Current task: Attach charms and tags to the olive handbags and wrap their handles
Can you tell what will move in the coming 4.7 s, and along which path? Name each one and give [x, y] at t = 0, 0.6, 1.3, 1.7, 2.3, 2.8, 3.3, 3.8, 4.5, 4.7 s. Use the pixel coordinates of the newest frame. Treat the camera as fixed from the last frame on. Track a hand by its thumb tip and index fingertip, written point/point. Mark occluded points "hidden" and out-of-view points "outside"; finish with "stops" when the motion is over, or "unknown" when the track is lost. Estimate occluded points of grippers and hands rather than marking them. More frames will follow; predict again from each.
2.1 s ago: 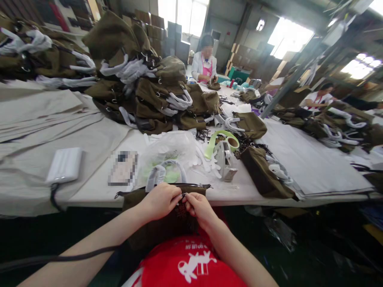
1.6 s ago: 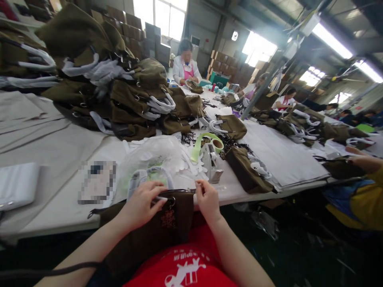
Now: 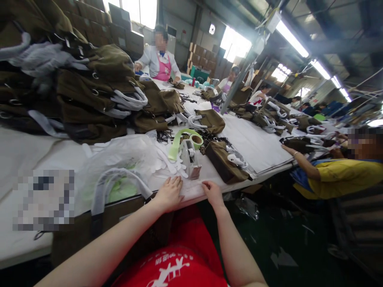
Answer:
gold snowflake charm with dark cord: hidden hidden [145, 223] [145, 223] [145, 223] [145, 225] [152, 219] [154, 218] [149, 222] [149, 221]
thin clear tag string: [196, 187] [200, 189] [189, 210] [172, 210] [156, 215] [147, 212] [153, 212] hidden hidden hidden
left hand: [183, 196]/[183, 183] [183, 197]/[182, 183] [172, 235]/[175, 236] [130, 225]/[135, 214] [127, 234]/[116, 256] [139, 211]/[140, 219] [148, 216]/[150, 217] [150, 213]/[146, 217] [147, 215]/[146, 219] [147, 216]/[146, 220]
right hand: [202, 185]/[201, 184] [209, 181]/[208, 185] [204, 199]/[202, 204] [181, 204]/[183, 209] [177, 202]/[175, 189] [157, 210]/[154, 216] [158, 209]/[156, 218] [160, 209]/[158, 211] [161, 209]/[163, 216] [160, 209]/[162, 215]

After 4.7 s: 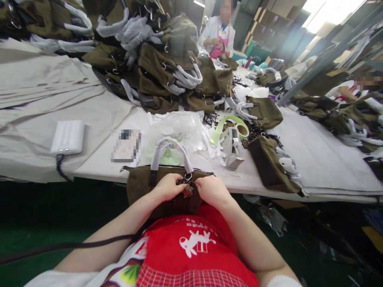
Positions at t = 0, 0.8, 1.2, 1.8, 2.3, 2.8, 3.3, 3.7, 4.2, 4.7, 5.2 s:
gold snowflake charm with dark cord: [188, 191] [186, 189] [187, 187] [188, 186] [187, 187] [187, 185] [185, 183] stops
left hand: [187, 185]/[185, 188] [185, 180]/[187, 183] [184, 175]/[185, 184] [185, 179]/[185, 180] [184, 177]/[186, 178] [183, 178]/[186, 179] [180, 173]/[183, 173] [183, 172]/[181, 176] [183, 174]/[183, 175] [181, 173]/[181, 172] [180, 170]/[180, 174]
right hand: [198, 184]/[198, 190] [195, 180]/[193, 186] [194, 179]/[192, 184] [195, 176]/[193, 179] [194, 178]/[193, 181] [193, 174]/[191, 178] [191, 175]/[187, 177] [189, 173]/[188, 176] [190, 172]/[189, 176] [190, 171]/[189, 175] [185, 174]/[181, 170]

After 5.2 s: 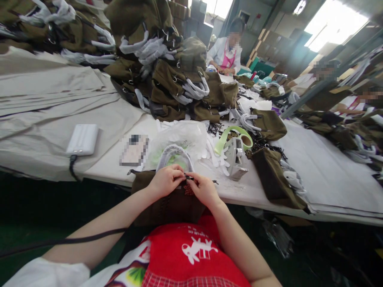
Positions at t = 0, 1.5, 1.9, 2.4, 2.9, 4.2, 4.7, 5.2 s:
gold snowflake charm with dark cord: [188, 188] [188, 192] [190, 189] [193, 193] [192, 197] [195, 188] stops
left hand: [184, 178]/[184, 182] [186, 185]/[187, 187] [185, 172]/[186, 176] [184, 177]/[185, 175] [184, 185]/[188, 186] [190, 181]/[191, 181] [189, 181]/[190, 180] [190, 180]/[188, 173]
right hand: [189, 181]/[185, 177] [190, 186]/[190, 190] [195, 181]/[195, 179] [192, 180]/[194, 185] [194, 184]/[195, 190] [196, 178]/[194, 176] [195, 175]/[194, 178] [189, 178]/[190, 180]

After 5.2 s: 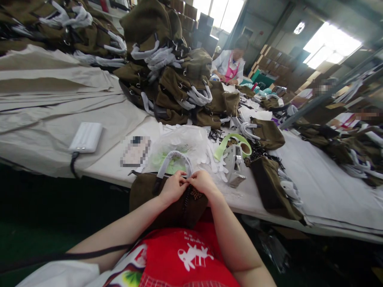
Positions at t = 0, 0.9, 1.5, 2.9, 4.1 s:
left hand: [189, 184]/[187, 177] [195, 185]/[191, 186] [192, 189]/[193, 193] [185, 184]/[183, 188] [194, 194]/[189, 202]
right hand: [188, 182]/[188, 184] [196, 190]/[194, 189] [194, 191]/[193, 190] [202, 190]/[204, 189] [190, 194]/[190, 199]

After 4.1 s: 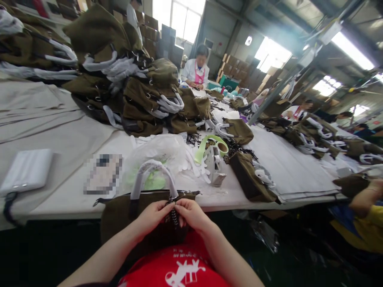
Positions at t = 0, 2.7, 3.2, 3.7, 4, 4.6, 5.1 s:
olive handbag with white-wrapped handles: [145, 223] hidden [149, 215] [145, 225] [142, 228] [145, 231] [139, 231]
gold snowflake charm with dark cord: [174, 210] hidden [170, 204] [171, 208] [167, 210] [165, 193] [167, 206]
white tissue paper sheet: hidden [208, 119] [203, 154] [189, 215] [188, 215] [195, 236] [166, 236]
right hand: [174, 205]/[175, 211] [204, 114]/[205, 116] [206, 172]/[205, 164] [191, 204]/[198, 195] [194, 197]/[198, 191] [196, 206]/[195, 207] [176, 193]/[174, 197]

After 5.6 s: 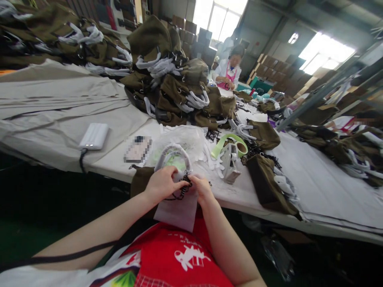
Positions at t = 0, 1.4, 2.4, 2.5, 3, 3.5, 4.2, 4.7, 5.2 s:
white tissue paper sheet: [178, 207] [172, 207] [162, 202] [163, 202] [167, 206] [167, 214] [164, 206] stops
piece of clear tape: hidden hidden hidden hidden hidden hidden [233, 158] [235, 168] [211, 182]
left hand: [186, 183]/[178, 174] [184, 185]/[186, 187] [177, 185]/[182, 182] [178, 183]/[179, 182] [177, 178]/[176, 183] [179, 182]/[183, 180] [185, 183]/[184, 189] unknown
right hand: [188, 176]/[189, 178] [183, 178]/[187, 183] [180, 176]/[181, 184] [181, 175]/[182, 183] [183, 176]/[183, 185] [185, 175]/[186, 186] [226, 163]/[224, 166] [237, 170]/[235, 173] [215, 181]/[213, 185]

